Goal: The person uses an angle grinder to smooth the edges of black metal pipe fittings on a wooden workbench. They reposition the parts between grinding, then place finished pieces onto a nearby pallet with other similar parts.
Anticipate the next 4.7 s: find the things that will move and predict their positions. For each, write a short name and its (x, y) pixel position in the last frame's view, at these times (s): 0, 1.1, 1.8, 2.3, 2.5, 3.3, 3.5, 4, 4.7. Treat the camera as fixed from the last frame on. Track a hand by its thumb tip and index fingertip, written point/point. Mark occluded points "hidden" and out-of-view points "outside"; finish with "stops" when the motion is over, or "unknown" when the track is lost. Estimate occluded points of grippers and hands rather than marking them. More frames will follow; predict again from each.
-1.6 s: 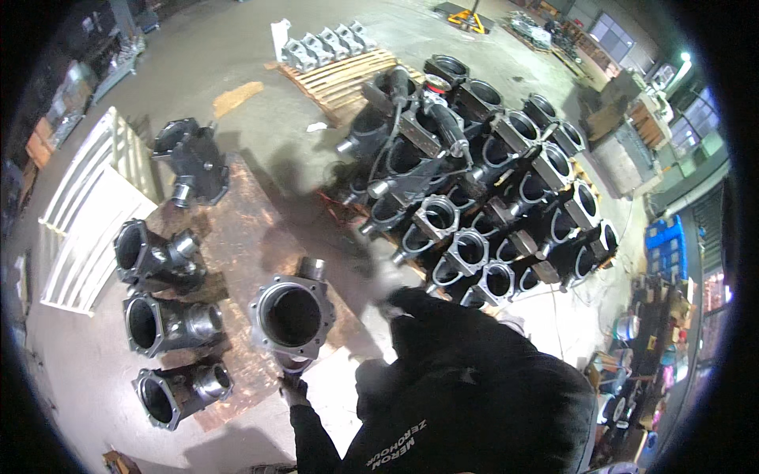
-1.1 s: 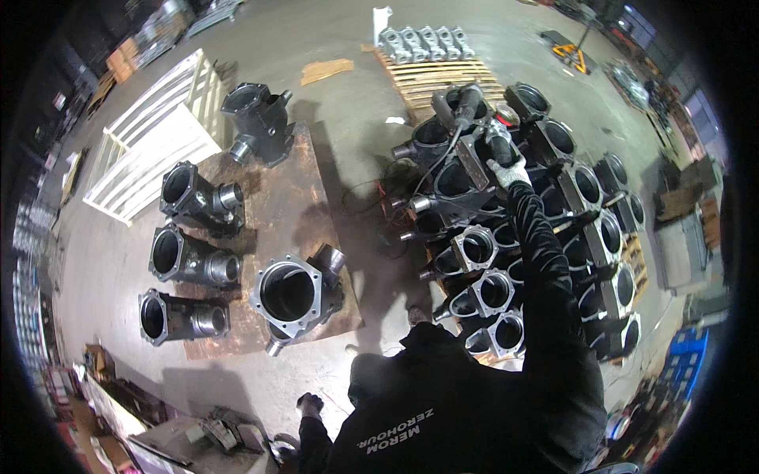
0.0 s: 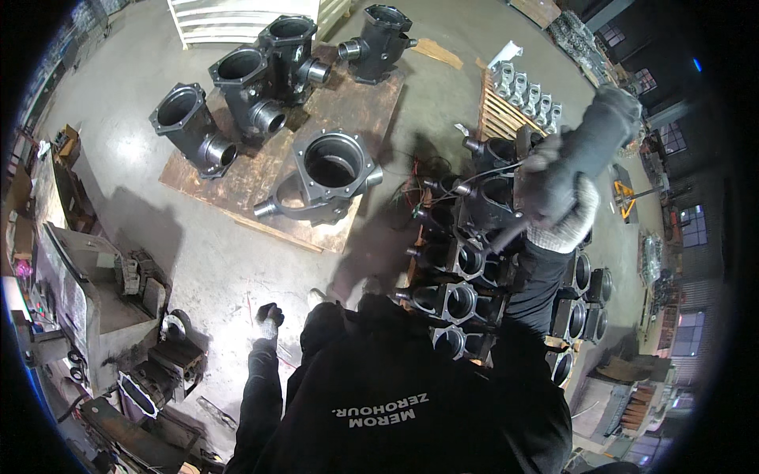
angle grinder with red disc: (578, 154) (410, 196) (389, 186) (380, 189) (372, 191) (342, 171) (326, 155) (326, 139) (373, 128)
left hand: (272, 306)/(272, 302) (430, 267)/(402, 235) (424, 228)/(401, 216) (413, 230)/(398, 218) (411, 232)/(394, 222) (387, 210)/(373, 200) (369, 186)/(357, 183) (371, 161)/(357, 162) (405, 166)/(393, 161)
right hand: (587, 187)/(560, 139) (387, 214)/(439, 171) (371, 192)/(405, 158) (361, 197)/(392, 159) (356, 201)/(388, 163) (327, 184)/(346, 144) (315, 168)/(328, 129) (316, 148)/(329, 110) (360, 134)/(385, 104)

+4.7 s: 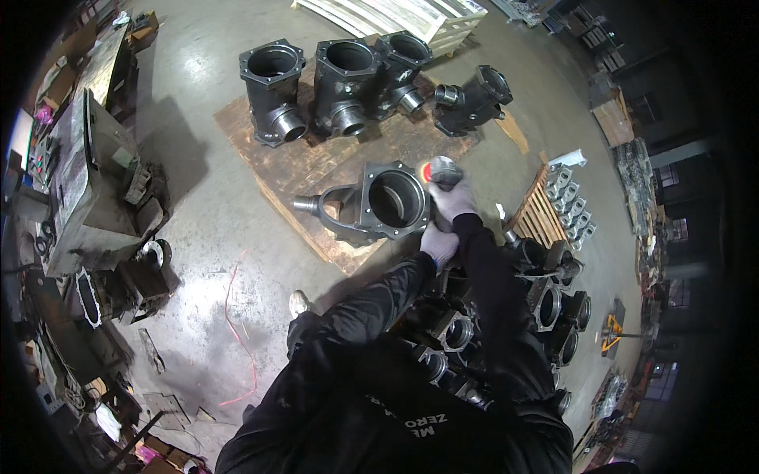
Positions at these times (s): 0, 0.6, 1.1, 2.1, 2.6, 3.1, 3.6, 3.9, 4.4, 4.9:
angle grinder with red disc: (442, 185) (449, 207) (445, 236) (430, 244) (395, 227) (406, 174) (446, 214) (439, 227) (429, 241) (438, 237)
left hand: (453, 232)/(443, 221) (457, 255)/(442, 238) (457, 285)/(440, 269) (439, 297)/(426, 281) (428, 275)/(412, 259) (433, 219)/(419, 209) (463, 264)/(445, 247) (457, 276)/(444, 262) (445, 294)/(437, 276) (448, 291)/(436, 274)
right hand: (429, 184)/(462, 168) (431, 208)/(467, 194) (433, 235)/(470, 223) (410, 247)/(452, 230) (384, 239)/(413, 204) (399, 185)/(424, 152) (438, 222)/(462, 197) (430, 236)/(457, 209) (414, 252)/(448, 227) (423, 245)/(465, 225)

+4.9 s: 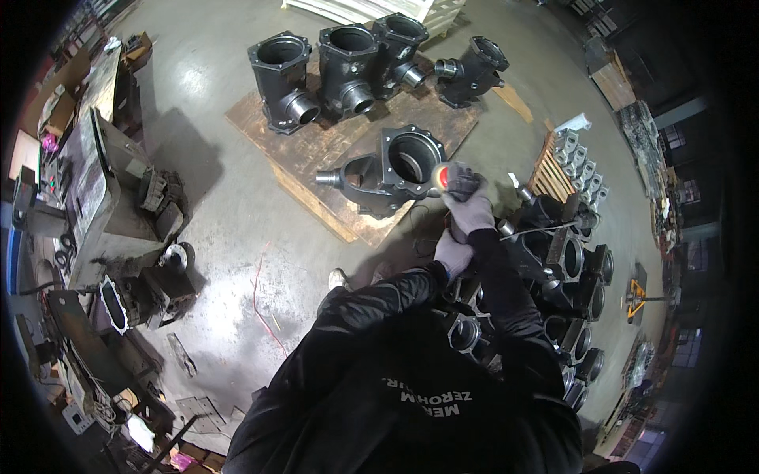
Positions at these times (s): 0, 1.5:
angle grinder with red disc: (458, 192) (486, 208)
right hand: (444, 200)/(481, 178) (472, 216)/(499, 206)

